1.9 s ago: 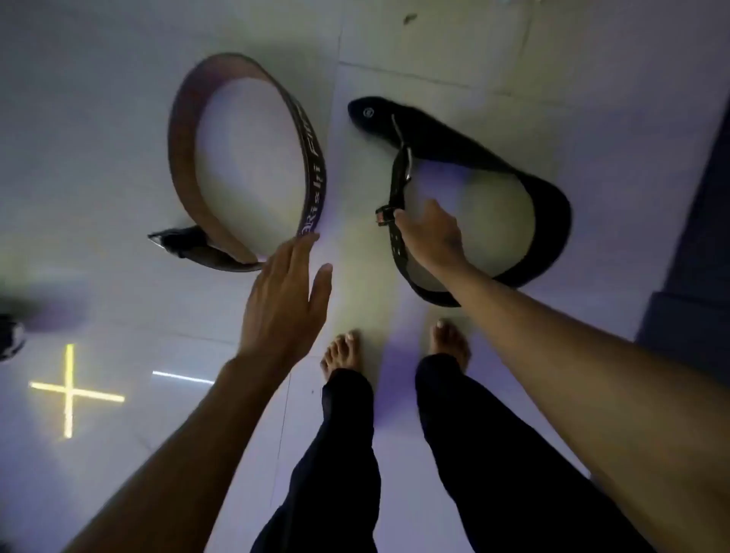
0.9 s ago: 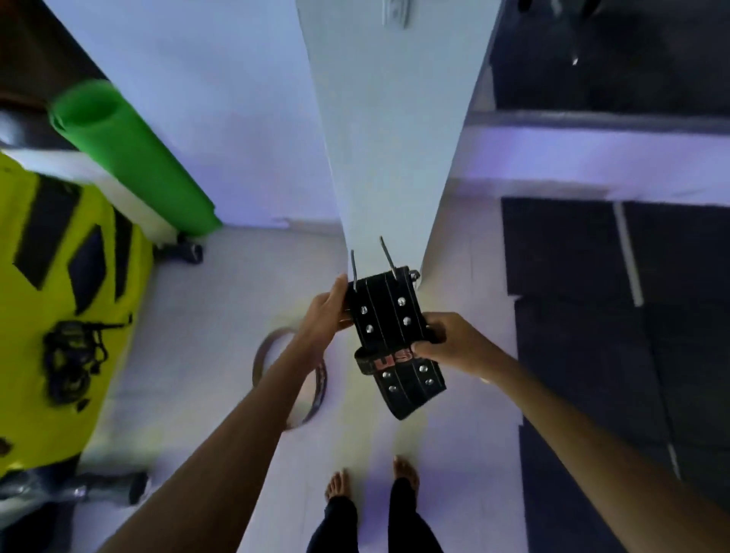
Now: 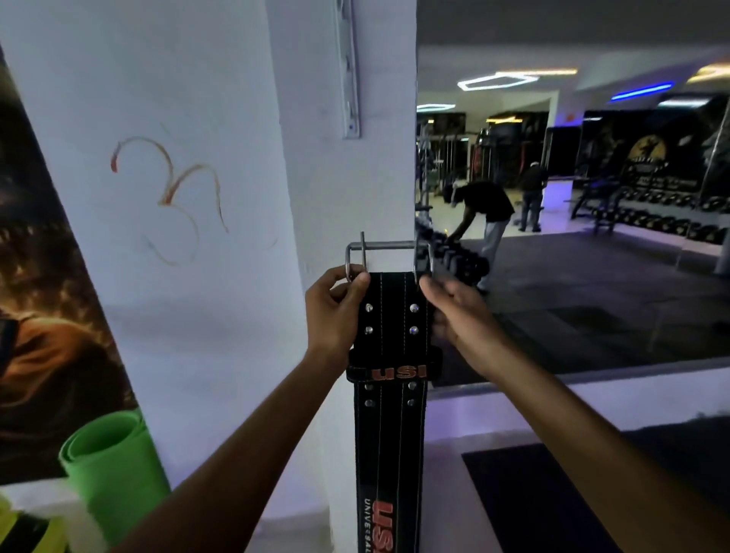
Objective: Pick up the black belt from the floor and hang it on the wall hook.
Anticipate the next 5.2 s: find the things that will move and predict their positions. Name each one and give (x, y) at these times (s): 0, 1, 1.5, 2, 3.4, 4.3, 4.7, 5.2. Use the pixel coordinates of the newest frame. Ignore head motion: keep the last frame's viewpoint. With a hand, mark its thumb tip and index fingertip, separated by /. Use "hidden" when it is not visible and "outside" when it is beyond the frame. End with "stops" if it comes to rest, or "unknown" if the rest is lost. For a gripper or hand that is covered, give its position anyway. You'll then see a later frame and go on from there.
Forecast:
black USI weightlifting belt: (390, 445) (368, 312) (373, 319) (376, 316) (400, 331) (411, 343) (427, 322) (400, 291)
left hand: (365, 277)/(368, 276) (319, 82)/(319, 89) (326, 72)/(325, 81) (321, 87)/(319, 94) (386, 313)/(385, 302) (355, 212)/(354, 219) (382, 137)/(378, 111) (356, 146)/(351, 137)
right hand: (416, 279)/(406, 283) (364, 371)/(368, 357) (371, 304)/(375, 297) (424, 178)/(413, 187) (392, 115)/(401, 111) (404, 142)/(416, 131) (419, 121)/(425, 111) (390, 135)/(391, 128)

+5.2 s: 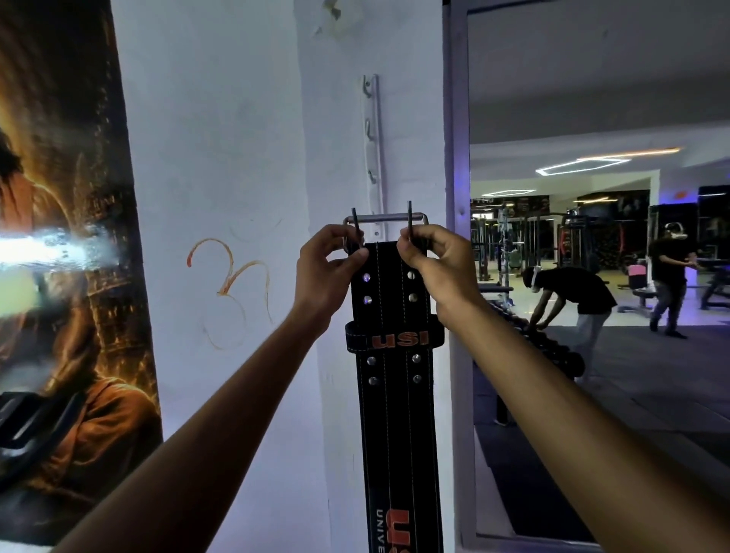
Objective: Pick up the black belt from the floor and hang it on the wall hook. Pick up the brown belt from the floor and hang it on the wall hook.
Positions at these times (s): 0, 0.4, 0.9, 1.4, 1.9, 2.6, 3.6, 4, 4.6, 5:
black USI weightlifting belt: (399, 439) (390, 393) (399, 389) (398, 389) outside stops
left hand: (362, 255)/(357, 246) (350, 234)/(348, 226) (358, 247)/(344, 238) (357, 230)/(353, 245) (338, 272)/(330, 265) outside outside outside outside outside
right hand: (400, 243)/(402, 236) (380, 222)/(383, 217) (383, 240)/(385, 234) (390, 226)/(410, 223) (385, 292)/(383, 275) outside outside outside outside outside

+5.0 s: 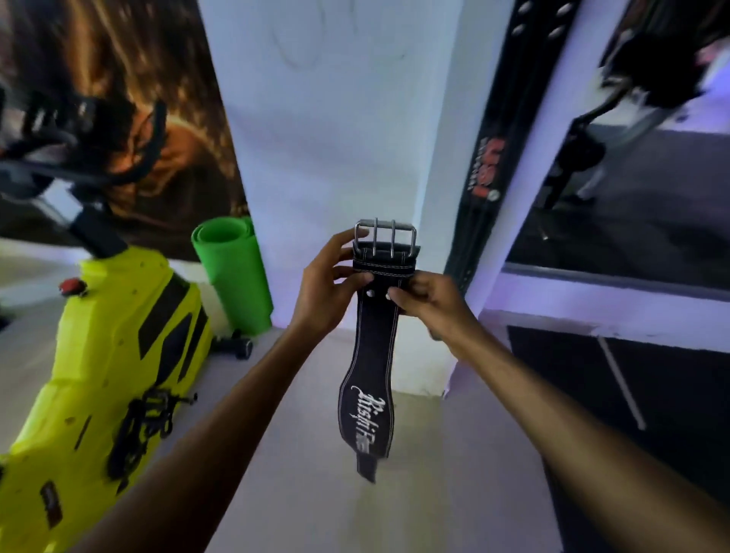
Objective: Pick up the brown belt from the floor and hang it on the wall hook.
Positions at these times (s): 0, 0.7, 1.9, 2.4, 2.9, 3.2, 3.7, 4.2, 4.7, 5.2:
brown and black Rishi Fitness belt: (370, 382) (697, 259) (637, 200) (641, 187) (649, 210) (654, 201) (659, 222) (713, 179) (612, 68) outside
left hand: (362, 280)/(363, 237) outside outside outside (571, 225)/(570, 229) (608, 154)/(612, 150) outside/(649, 1) outside outside outside
right hand: (391, 294)/(388, 289) (682, 143)/(677, 143) outside outside outside outside outside outside outside outside

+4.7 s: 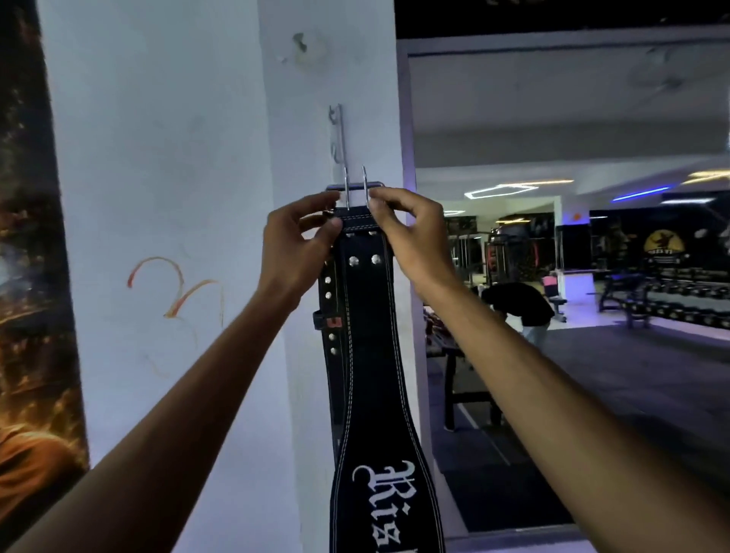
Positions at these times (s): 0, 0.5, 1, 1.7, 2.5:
brown and black Rishi Fitness belt: (379, 416) (344, 330) (349, 297) stops
left hand: (337, 220)/(341, 198) (320, 189)/(327, 164) (322, 163)/(321, 145) (322, 176)/(314, 158) (333, 164)/(330, 170)
right hand: (373, 201)/(370, 193) (352, 174)/(347, 167) (345, 150)/(344, 149) (345, 166)/(345, 166) (345, 157)/(360, 152)

